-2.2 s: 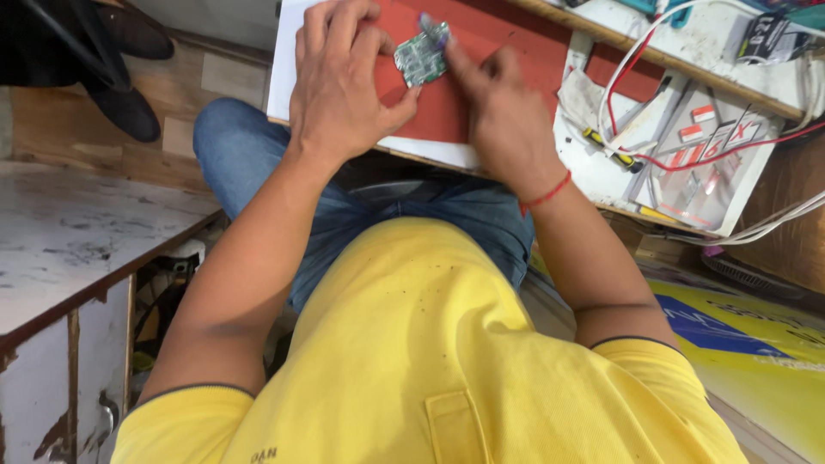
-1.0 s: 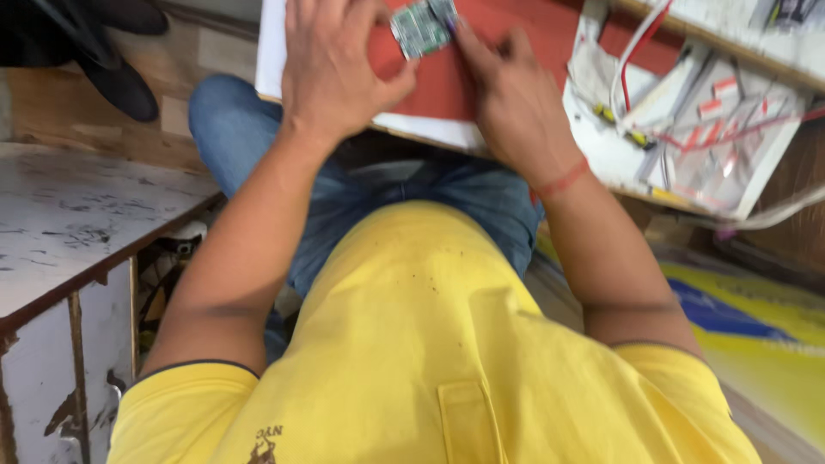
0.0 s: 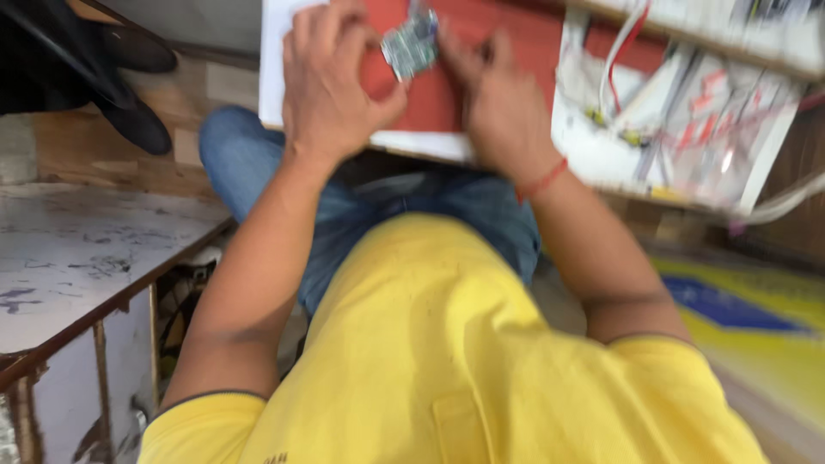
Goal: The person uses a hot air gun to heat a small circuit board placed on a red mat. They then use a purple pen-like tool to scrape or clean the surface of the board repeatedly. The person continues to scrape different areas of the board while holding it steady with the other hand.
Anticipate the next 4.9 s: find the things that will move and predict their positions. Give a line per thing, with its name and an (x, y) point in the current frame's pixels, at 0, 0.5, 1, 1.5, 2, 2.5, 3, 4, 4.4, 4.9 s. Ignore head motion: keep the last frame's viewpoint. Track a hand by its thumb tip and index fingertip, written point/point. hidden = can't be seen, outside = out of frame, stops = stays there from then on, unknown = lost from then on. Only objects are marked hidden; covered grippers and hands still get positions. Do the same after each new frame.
small green circuit board: (411, 46) (411, 58) (409, 60) (405, 57) (385, 81) (374, 88) (412, 64) stops
purple cleaning brush: (432, 22) (424, 65) (405, 83) (400, 77) (420, 69) (395, 85) (426, 71) (416, 84) (420, 72) (413, 83)
left hand: (402, 93)/(377, 58) (398, 96)/(374, 50) (393, 98)/(367, 47) (393, 99)/(355, 11) (392, 105)/(364, 59) (378, 122)/(348, 85) (404, 101)/(375, 59) (402, 97)/(372, 68) (402, 95)/(375, 63) (403, 95)/(377, 61)
right hand: (469, 100)/(433, 51) (464, 104)/(427, 56) (458, 114)/(423, 69) (445, 122)/(408, 76) (466, 115)/(437, 71) (432, 133)/(397, 94) (450, 114)/(426, 74) (458, 106)/(431, 66) stops

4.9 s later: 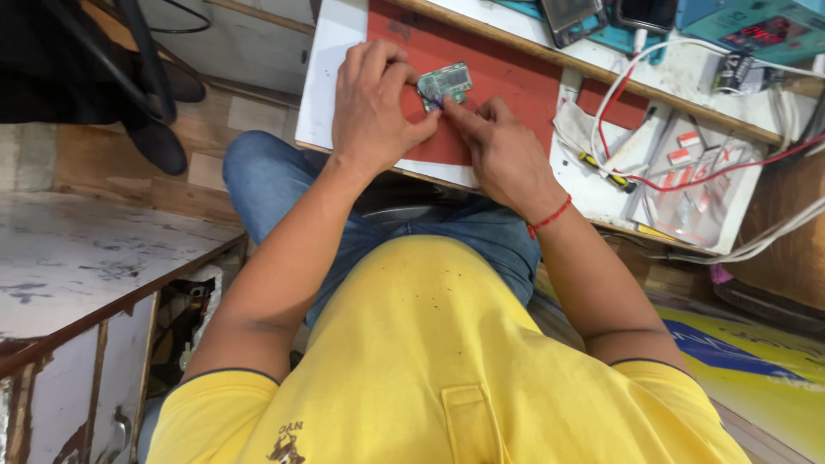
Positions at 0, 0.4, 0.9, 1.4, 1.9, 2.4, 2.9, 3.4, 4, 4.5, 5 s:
purple cleaning brush: (440, 101) (464, 66) (457, 66) (446, 100) (449, 124) (455, 103) (448, 111) (448, 112) (473, 69) (471, 76) (463, 91)
left hand: (430, 110)/(410, 79) (433, 109)/(411, 79) (435, 103)/(417, 75) (439, 102)/(421, 73) (443, 114)/(425, 64) (438, 120)/(421, 89) stops
right hand: (477, 122)/(454, 89) (493, 124)/(467, 84) (492, 122)/(461, 75) (489, 124)/(461, 82) (472, 131)/(452, 95) (484, 138)/(463, 98) (486, 137)/(462, 96) (490, 138)/(460, 96) (493, 130)/(473, 91) (497, 130)/(470, 91) (486, 132)/(462, 97)

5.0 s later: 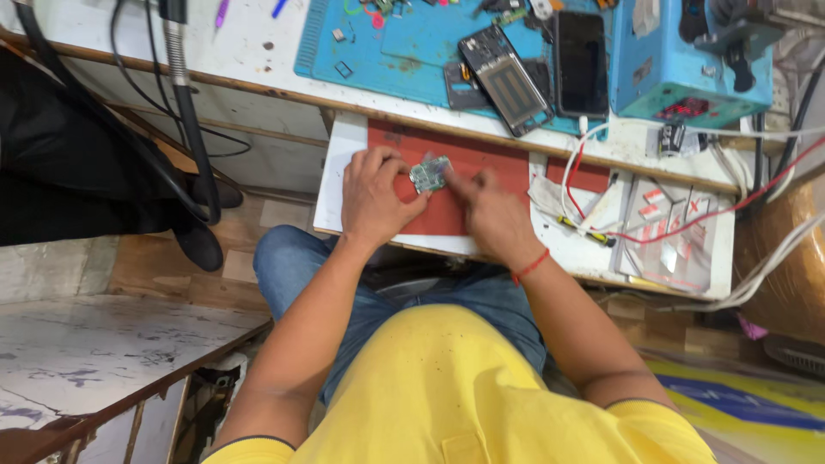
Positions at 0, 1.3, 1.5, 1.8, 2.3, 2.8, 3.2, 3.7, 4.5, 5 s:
purple cleaning brush: (443, 173) (432, 193) (436, 192) (433, 188) (434, 188) (442, 178) (432, 189) (433, 188) (444, 167) (447, 157)

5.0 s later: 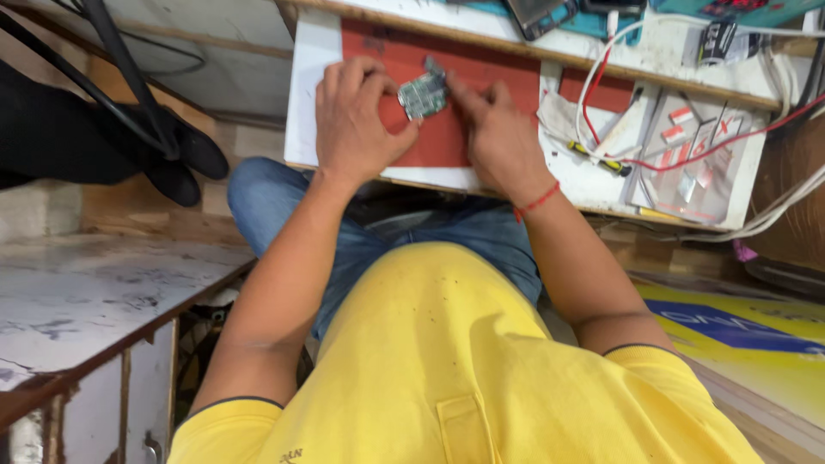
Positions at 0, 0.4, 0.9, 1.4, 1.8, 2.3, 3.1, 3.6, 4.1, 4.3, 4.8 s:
purple cleaning brush: (442, 76) (420, 110) (423, 105) (428, 105) (438, 84) (441, 90) (432, 103) (431, 77) (423, 101) (419, 108) (423, 102)
left hand: (415, 123)/(395, 96) (415, 117)/(395, 92) (416, 117)/(395, 90) (416, 116)/(395, 90) (417, 118)/(398, 93) (421, 117)/(399, 91) (419, 118)/(397, 93) (417, 118)/(395, 86) (413, 116)/(390, 79) (414, 116)/(392, 87) (412, 112)/(391, 89)

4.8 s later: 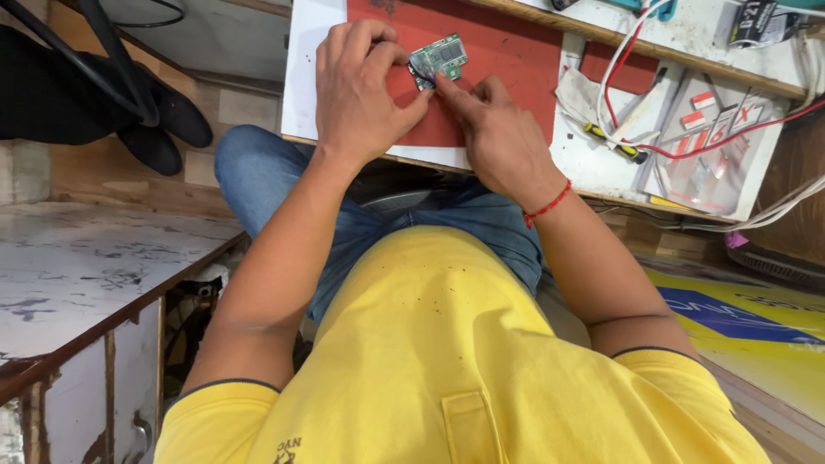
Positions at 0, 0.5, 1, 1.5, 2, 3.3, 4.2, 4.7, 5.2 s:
purple cleaning brush: (432, 76) (442, 65) (445, 55) (459, 30) (445, 35) hidden (447, 55) (451, 42) (452, 40)
right hand: (479, 102)/(448, 58) (476, 97)/(449, 56) (480, 93)/(450, 52) (487, 89)/(462, 45) (489, 99)/(458, 46) (476, 97)/(449, 61) (478, 114)/(449, 65) (481, 110)/(452, 60) (477, 105)/(452, 58)

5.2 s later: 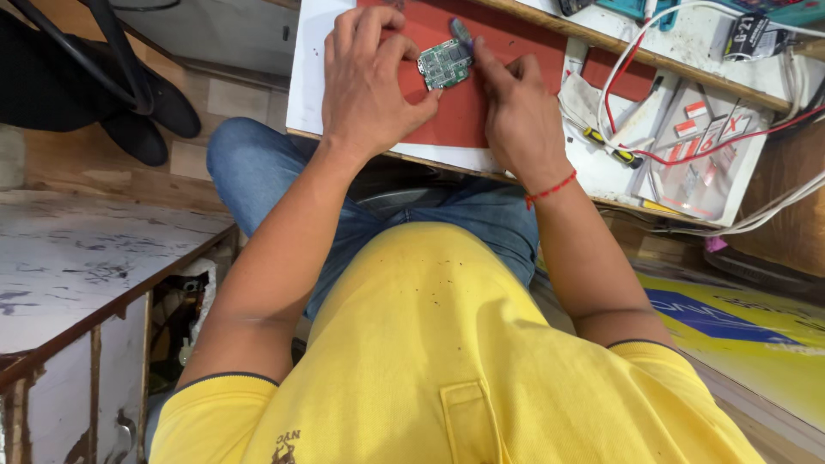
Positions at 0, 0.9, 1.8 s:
purple cleaning brush: (469, 43) (462, 74) (449, 82)

